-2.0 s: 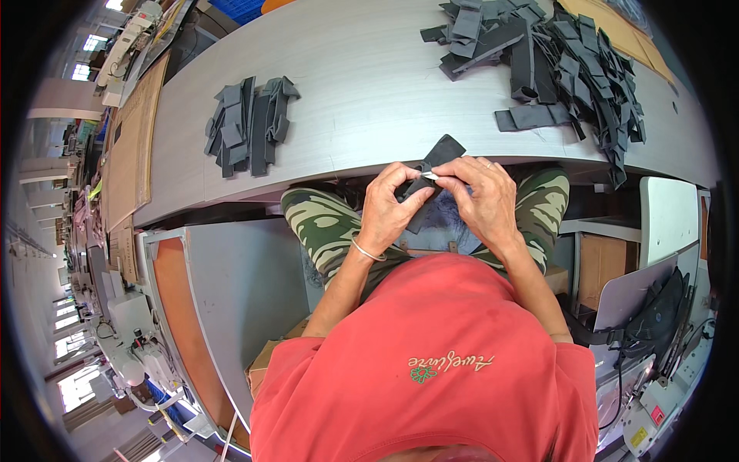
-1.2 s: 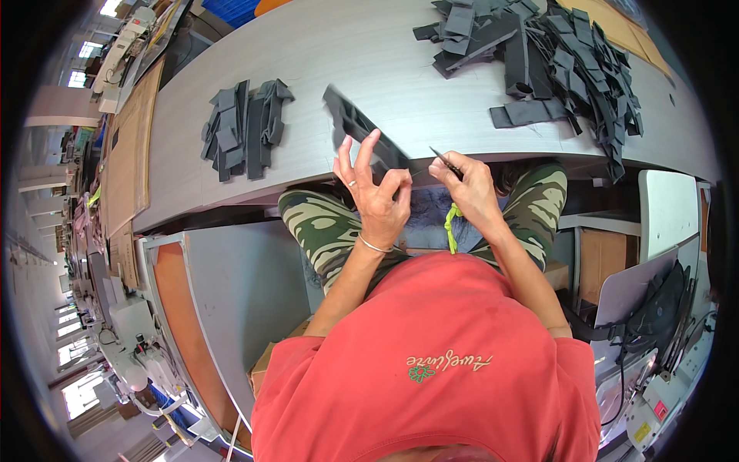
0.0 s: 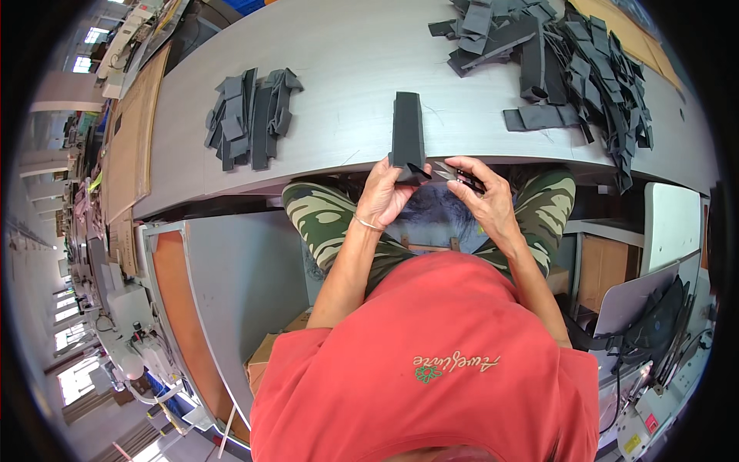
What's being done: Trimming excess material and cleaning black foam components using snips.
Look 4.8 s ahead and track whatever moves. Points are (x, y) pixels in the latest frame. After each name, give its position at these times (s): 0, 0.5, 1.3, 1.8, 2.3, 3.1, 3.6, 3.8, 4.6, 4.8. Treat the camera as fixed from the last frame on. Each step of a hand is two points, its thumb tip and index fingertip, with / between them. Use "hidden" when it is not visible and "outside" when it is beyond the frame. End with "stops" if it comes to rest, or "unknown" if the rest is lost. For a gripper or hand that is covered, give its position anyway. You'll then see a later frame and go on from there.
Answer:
dark gray foam and fabric strip: (408, 137) (422, 138) (433, 167) (432, 158) (414, 146) (430, 165) (440, 209) (433, 211) (437, 213) (438, 214)
black snips with yellow-green ribbon: (460, 177) (457, 178) (463, 219) (464, 225) (456, 213) (475, 198) (486, 160) (493, 155) (477, 165) (478, 166)
left hand: (403, 157)/(416, 151) (430, 174)/(432, 158) (426, 182)/(435, 160) (442, 181)/(428, 141) (427, 176)/(423, 150) (431, 168)/(431, 153) (436, 163)/(458, 159) (427, 166)/(447, 164) (434, 166)/(453, 166) (438, 167)/(457, 167)
right hand: (449, 185)/(450, 163) (449, 187)/(448, 156) (466, 218)/(443, 207) (467, 220)/(451, 212) (456, 211)/(446, 194) (465, 197)/(454, 180) (482, 159)/(474, 143) (484, 162)/(483, 136) (482, 164)/(471, 154) (480, 164)/(470, 156)

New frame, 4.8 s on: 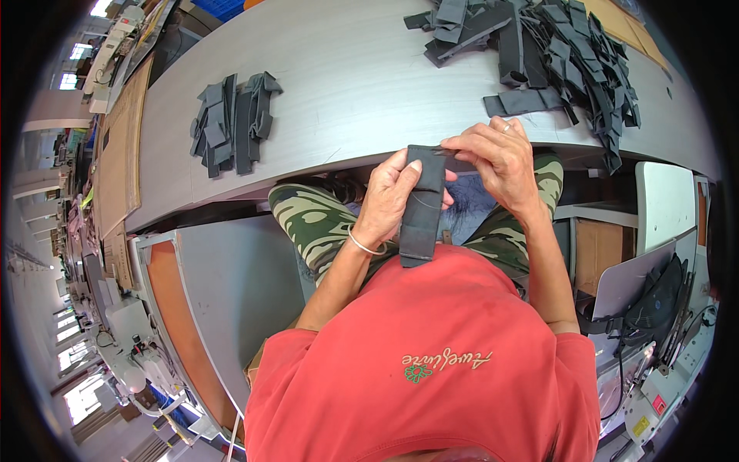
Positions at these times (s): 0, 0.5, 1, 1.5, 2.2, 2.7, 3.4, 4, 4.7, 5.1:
dark gray foam and fabric strip: (421, 204) (419, 206) (403, 195) (408, 199) (412, 198) (424, 202) (416, 182) (411, 163) (379, 141) (400, 134)
black snips with yellow-green ribbon: (458, 154) (435, 178) (435, 174) (431, 176) (421, 172) (462, 150) (472, 159) (471, 176) (455, 156) (449, 174)
left hand: (418, 157)/(438, 156) (398, 159)/(408, 140) (386, 148)/(393, 150) (386, 151)/(407, 148) (390, 150)/(401, 147) (410, 189)/(435, 180) (409, 194)/(421, 165) (389, 152)/(409, 155) (397, 166)/(378, 149) (395, 169)/(369, 132)
right hand: (461, 151)/(449, 144) (434, 185)/(428, 161) (437, 182)/(436, 166) (430, 181)/(430, 171) (422, 175)/(422, 164) (438, 155)/(443, 150) (445, 178)/(436, 168) (438, 195)/(431, 184) (430, 155)/(424, 156) (430, 174)/(438, 170)

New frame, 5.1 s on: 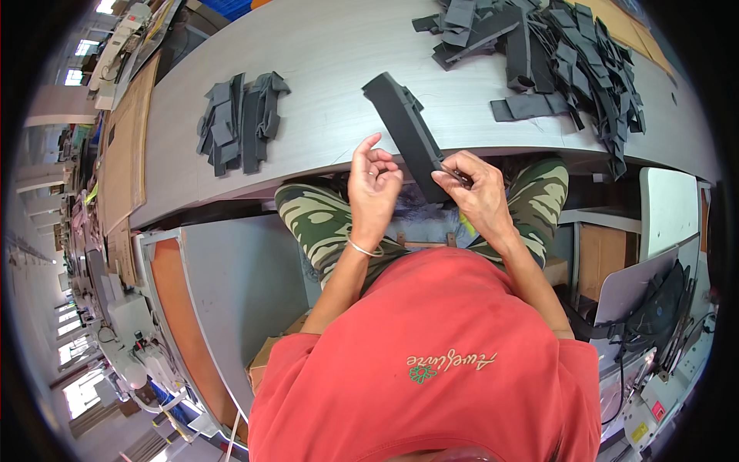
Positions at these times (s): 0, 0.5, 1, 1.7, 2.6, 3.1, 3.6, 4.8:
dark gray foam and fabric strip: (409, 136) (390, 147) (383, 145) (390, 151) (392, 151) (390, 152) stops
black snips with yellow-green ribbon: (456, 177) (444, 189) (456, 168) (451, 171) (451, 170) (442, 166) (422, 166) (430, 166)
left hand: (403, 171)/(377, 133) (395, 151)/(393, 149) (396, 161)/(380, 134) (413, 174)/(386, 146) (416, 176)/(389, 147) (413, 177)/(387, 148) (412, 181)/(383, 149) (411, 183)/(390, 156)
right hand: (438, 177)/(445, 173) (448, 187)/(444, 176) (451, 172)/(450, 157) (449, 171)/(452, 163) (451, 169)/(452, 163) (444, 170)/(446, 159) (431, 170)/(430, 160) (439, 167)/(442, 163)

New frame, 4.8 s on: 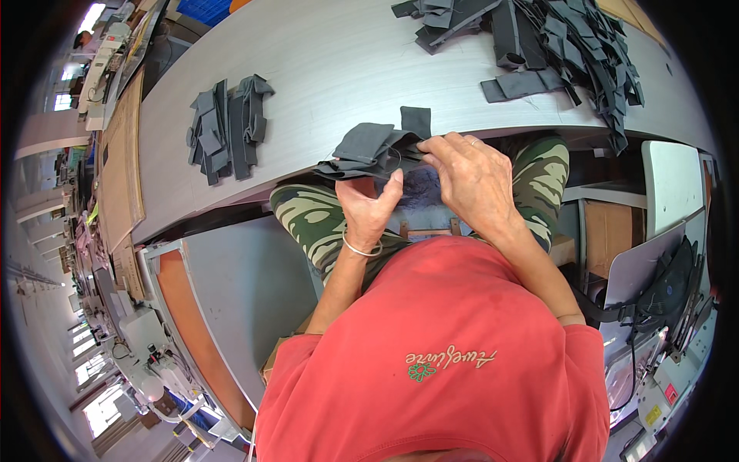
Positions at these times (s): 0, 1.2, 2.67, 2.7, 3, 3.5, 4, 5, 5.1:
dark gray foam and fabric strip: (374, 149) (374, 153) (398, 115) (401, 115) (402, 124) (407, 127) (391, 134) (418, 169) (414, 174)
black snips with yellow-green ribbon: (420, 156) (416, 162) (450, 128) (451, 128) (448, 133) (450, 140) (437, 148) (444, 163) (448, 158)
left hand: (402, 175)/(378, 149) (397, 178)/(377, 153) (400, 155)/(387, 122) (403, 157)/(391, 123) (407, 151)/(396, 120) (421, 153)/(410, 131) (406, 150)/(393, 131) (408, 161)/(396, 120) (407, 162)/(387, 119)
right hand: (430, 156)/(433, 151) (424, 164)/(429, 157) (424, 161)/(417, 113) (426, 161)/(420, 113) (426, 163)/(422, 115) (427, 166)/(422, 127) (417, 169)/(414, 133) (418, 173)/(412, 153) (426, 175)/(421, 154)

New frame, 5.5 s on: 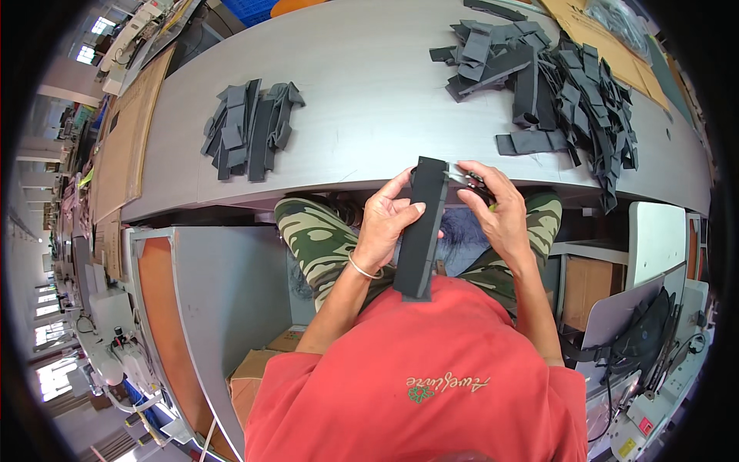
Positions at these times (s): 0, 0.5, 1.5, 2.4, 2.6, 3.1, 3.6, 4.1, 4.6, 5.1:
dark gray foam and fabric strip: (423, 228) (413, 237) (421, 229) (422, 226) (418, 221) (413, 217) (417, 214) (414, 213) (417, 214) (422, 216)
black snips with yellow-green ribbon: (466, 180) (443, 179) (475, 183) (429, 246) (455, 226) (449, 214) (448, 205) (446, 205) (446, 203) (434, 209)
left hand: (423, 206)/(416, 168) (417, 217)/(417, 181) (421, 222)/(423, 181) (411, 202)/(411, 193) (410, 208)/(403, 194) (405, 215)/(406, 179) (415, 217)/(412, 175) (412, 215)/(406, 173) (415, 218)/(409, 175) (423, 224)/(421, 179)
right hand: (464, 189)/(467, 159) (451, 186)/(445, 170) (462, 189)/(459, 166) (436, 239)/(426, 230) (439, 230)/(431, 216) (445, 220)/(444, 204) (449, 213)/(448, 198) (445, 210)/(444, 196) (446, 208)/(447, 197) (431, 213)/(431, 202)

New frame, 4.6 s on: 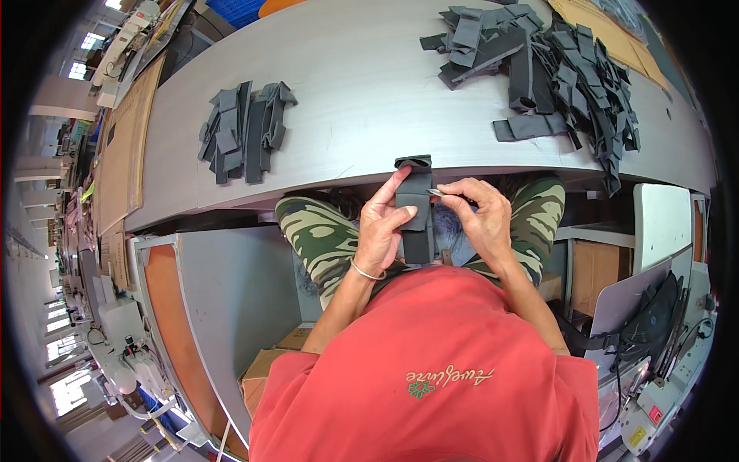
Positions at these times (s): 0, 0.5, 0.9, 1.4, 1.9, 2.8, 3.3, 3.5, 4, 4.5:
dark gray foam and fabric strip: (416, 207) (421, 208) (422, 205) (428, 208) (429, 213) (422, 220) (424, 213) (432, 206) (470, 159) (448, 158)
black snips with yellow-green ribbon: (445, 194) (432, 201) (470, 178) (486, 179) (460, 186) (440, 197) (460, 192) (466, 188) (525, 173) (483, 193)
left hand: (413, 210)/(406, 167) (422, 217)/(417, 171) (422, 221)/(414, 187) (427, 233)/(418, 166) (427, 200)/(424, 199) (419, 206)/(417, 210) (424, 194)/(425, 200) (432, 189)/(431, 196) (466, 182)/(462, 159) (449, 181)/(446, 176)
right hand: (445, 199)/(445, 188) (429, 204)/(429, 193) (454, 182)/(463, 160) (460, 189)/(465, 165) (441, 195)/(444, 194) (461, 198)/(450, 191) (463, 195)/(463, 187) (471, 192)/(472, 185) (520, 177)/(517, 156) (491, 196)/(488, 183)

